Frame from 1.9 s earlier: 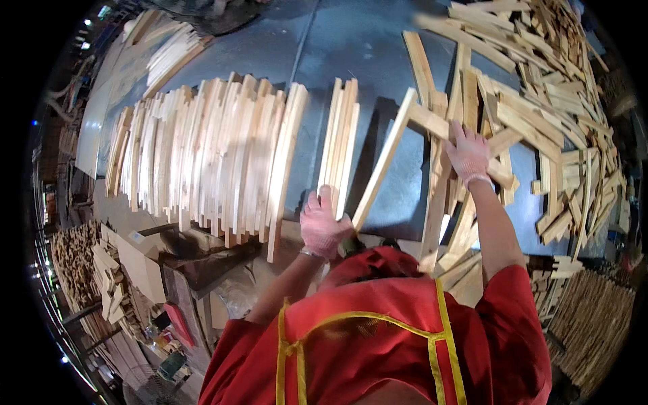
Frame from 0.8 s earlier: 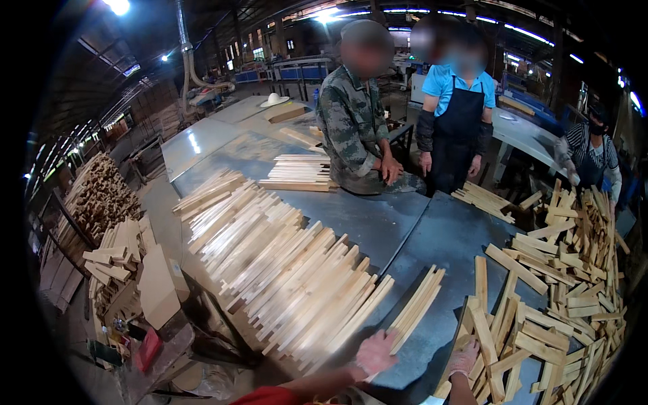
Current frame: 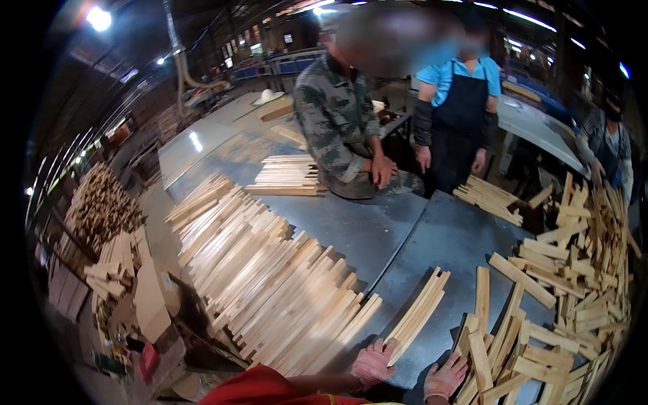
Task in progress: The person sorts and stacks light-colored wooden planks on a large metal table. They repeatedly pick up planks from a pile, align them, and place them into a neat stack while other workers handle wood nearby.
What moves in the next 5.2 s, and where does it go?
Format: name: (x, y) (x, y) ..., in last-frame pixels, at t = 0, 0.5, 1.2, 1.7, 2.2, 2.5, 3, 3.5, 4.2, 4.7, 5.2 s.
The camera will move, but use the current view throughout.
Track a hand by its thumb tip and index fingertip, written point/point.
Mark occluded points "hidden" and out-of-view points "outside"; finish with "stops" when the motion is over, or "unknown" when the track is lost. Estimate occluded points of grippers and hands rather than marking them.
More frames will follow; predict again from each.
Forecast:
long light wooden plank: (463, 347) (463, 347) (433, 367) (569, 144) (508, 93) (494, 127) (539, 161) (499, 261) (428, 352) (426, 354) (426, 362)
left hand: (393, 368)/(391, 342) (391, 368)/(388, 343) (391, 368)/(386, 342) (391, 361)/(388, 343) (388, 357)/(389, 343) (390, 354)/(391, 339) (392, 352)/(392, 341) (381, 360)/(381, 347) (383, 363)/(380, 339) stops
right hand: (434, 369)/(459, 355) (430, 369)/(455, 358) (432, 372)/(454, 357) (571, 189)/(571, 156) (538, 130)/(523, 107) (547, 140)/(537, 131) (575, 204)/(563, 176) (599, 182)/(599, 162) (420, 404)/(417, 401) stops

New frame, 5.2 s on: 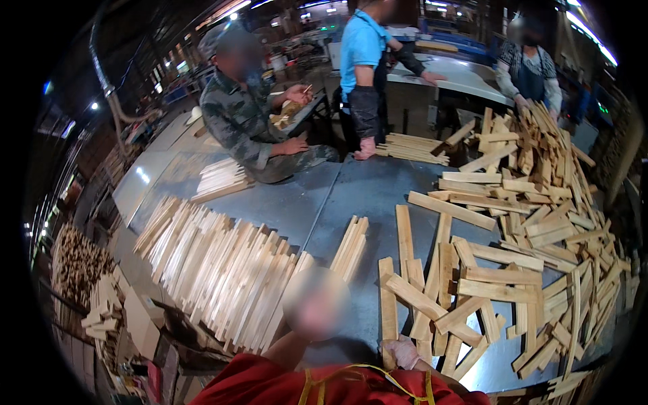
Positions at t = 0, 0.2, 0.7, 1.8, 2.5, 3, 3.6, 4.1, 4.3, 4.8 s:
long light wooden plank: (388, 309) (387, 309) (457, 167) (479, 259) (472, 254) (427, 300) (455, 117) (438, 316) (431, 318) (437, 295)
right hand: (384, 344)/(383, 341) (383, 343)/(382, 340) (453, 222)/(450, 221) (471, 286)/(478, 274) (456, 295)/(470, 276) (414, 324)/(415, 320) (518, 186)/(508, 165) (428, 367)/(428, 350) (415, 363)/(410, 358) (414, 358)/(429, 342)

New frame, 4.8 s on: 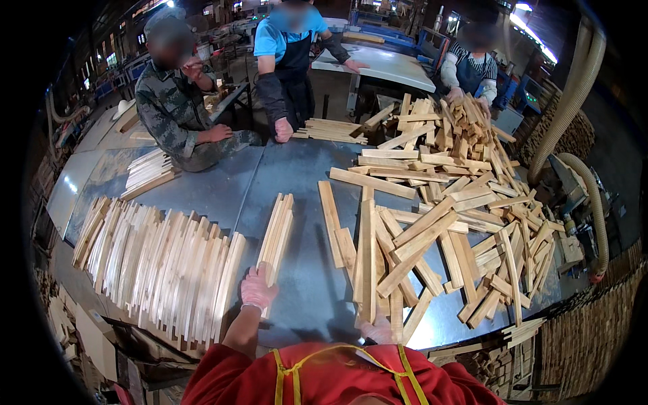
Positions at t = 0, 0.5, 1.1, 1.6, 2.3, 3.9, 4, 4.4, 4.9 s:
long light wooden plank: (369, 261) (374, 284) (378, 289) (360, 292) (328, 290) stops
wide curved pale plank: (425, 237) (425, 237) (425, 237) (425, 237) hidden (423, 260) (415, 258) (411, 303) (411, 303)
wooden plank with dark stain: (403, 269) (403, 269) (403, 269) (403, 269) (403, 269) (403, 269) (403, 269) (423, 257) (383, 279)
left hand: (275, 287)/(260, 263) (275, 287)/(260, 264) (275, 287)/(262, 264) (278, 293)/(253, 268) (270, 371)/(260, 350) (391, 309)/(393, 297) (383, 305)/(383, 296) (356, 337)/(345, 323) (375, 321)/(371, 313)
right hand: (361, 322)/(371, 306) (354, 344)/(355, 338) (360, 330)/(360, 325) (352, 339)/(352, 333) (339, 323)/(360, 291) (406, 294)/(403, 290) (402, 284)/(407, 277) (408, 269)/(425, 261) (383, 296)/(379, 288)

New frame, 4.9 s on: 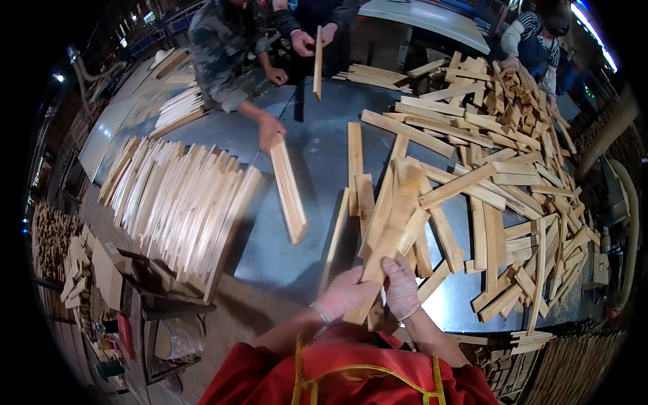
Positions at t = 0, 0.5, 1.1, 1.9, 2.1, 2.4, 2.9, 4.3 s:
long light wooden plank: (335, 241) (335, 241) (335, 241) (329, 230) (333, 234) (339, 230) (363, 228) (299, 237)
wooden plank with dark stain: (390, 238) (332, 235) (353, 234) (351, 239) stops
tan wooden plank: (458, 185) (455, 189) (414, 213) (417, 206) (417, 206) (417, 206) (417, 206) (408, 225)
long light wooden plank: (385, 192) (385, 192) (385, 192) (385, 192) (387, 193) (394, 207) (371, 231) (305, 236)
left hand: (376, 285)/(375, 274) (327, 268)/(316, 255) (361, 285)/(349, 265) (323, 282)/(321, 269) (328, 283)/(327, 272) (336, 282)/(337, 267) (367, 267)/(354, 247) (301, 290)/(285, 276)
right hand: (391, 259)/(391, 249) (450, 194)/(452, 194) (407, 253)/(410, 236) (384, 251)/(394, 236) (359, 241)/(376, 218) (396, 262)/(391, 243) (364, 309)/(369, 283) (404, 240)/(404, 233)

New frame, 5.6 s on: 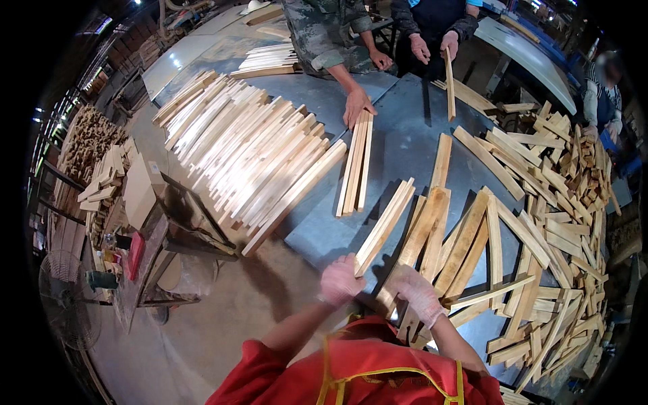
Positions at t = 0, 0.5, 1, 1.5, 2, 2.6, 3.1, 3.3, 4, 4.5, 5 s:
small bundle of pale wooden planks: (355, 164) (360, 154) (351, 190) (355, 210) (355, 210) (355, 210) (334, 228) (336, 230) (336, 218) stops
long light wooden plank: (381, 225) (373, 155) (354, 194) hidden hidden hidden hidden hidden hidden hidden hidden
wide curved pale plank: (486, 294) (486, 294) (486, 294) (533, 304) (511, 309) hidden hidden hidden hidden hidden hidden
wooden plank with dark stain: (415, 248) (415, 248) (415, 248) (415, 248) (490, 268) hidden hidden hidden hidden hidden hidden
tan wooden plank: (391, 229) (381, 156) (359, 198) hidden hidden hidden hidden hidden hidden hidden hidden
long light wooden plank: (386, 227) (378, 155) (358, 195) hidden hidden hidden hidden hidden hidden hidden hidden
left hand: (363, 278)/(351, 259) (375, 195)/(353, 173) (335, 243)/(327, 219) (390, 242)/(378, 216) (462, 273)/(457, 246) (471, 326)/(462, 296) (335, 272)/(331, 253) (331, 279)/(327, 262) (371, 379)/(361, 366) (354, 368)/(349, 360) (327, 368)/(322, 367)
right hand: (396, 282)/(395, 276) (421, 304)/(424, 289) (431, 312)/(436, 299) (435, 305)/(441, 292) (519, 370)/(529, 370) (443, 344)/(453, 329) (420, 339)/(423, 316) (410, 343)/(411, 319) (456, 316)/(465, 307) (420, 353)/(421, 332) (414, 370)/(411, 360)

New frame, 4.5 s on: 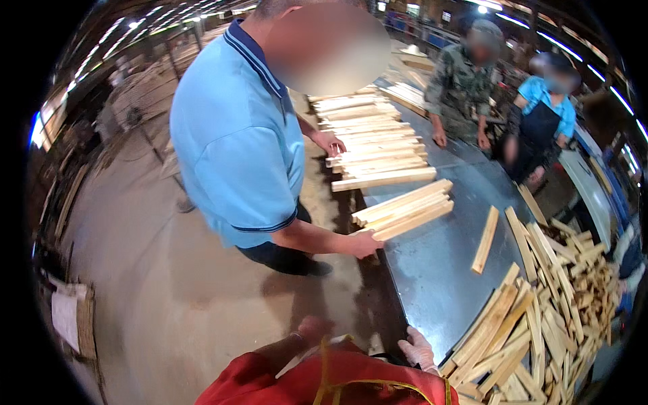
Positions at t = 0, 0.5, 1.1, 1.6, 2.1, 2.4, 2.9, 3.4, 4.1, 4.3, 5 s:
left hand: (331, 333)/(331, 326) (302, 326)/(297, 324) (313, 326)/(308, 325) (310, 318)/(306, 317) (371, 229)/(375, 243) (384, 216)/(388, 237) (365, 237)/(366, 251) (312, 326)/(306, 319) (307, 319)/(305, 314) (305, 317)/(303, 313) (305, 320)/(304, 319)
right hand: (401, 344)/(410, 331) (380, 366)/(381, 359) (376, 384)/(381, 374) (371, 380)/(374, 375) (368, 363)/(373, 359) (372, 356)/(376, 352) (369, 356)/(373, 354) (373, 364)/(376, 363) (366, 365)/(370, 363) (366, 364)/(370, 362) (373, 364)/(376, 362)

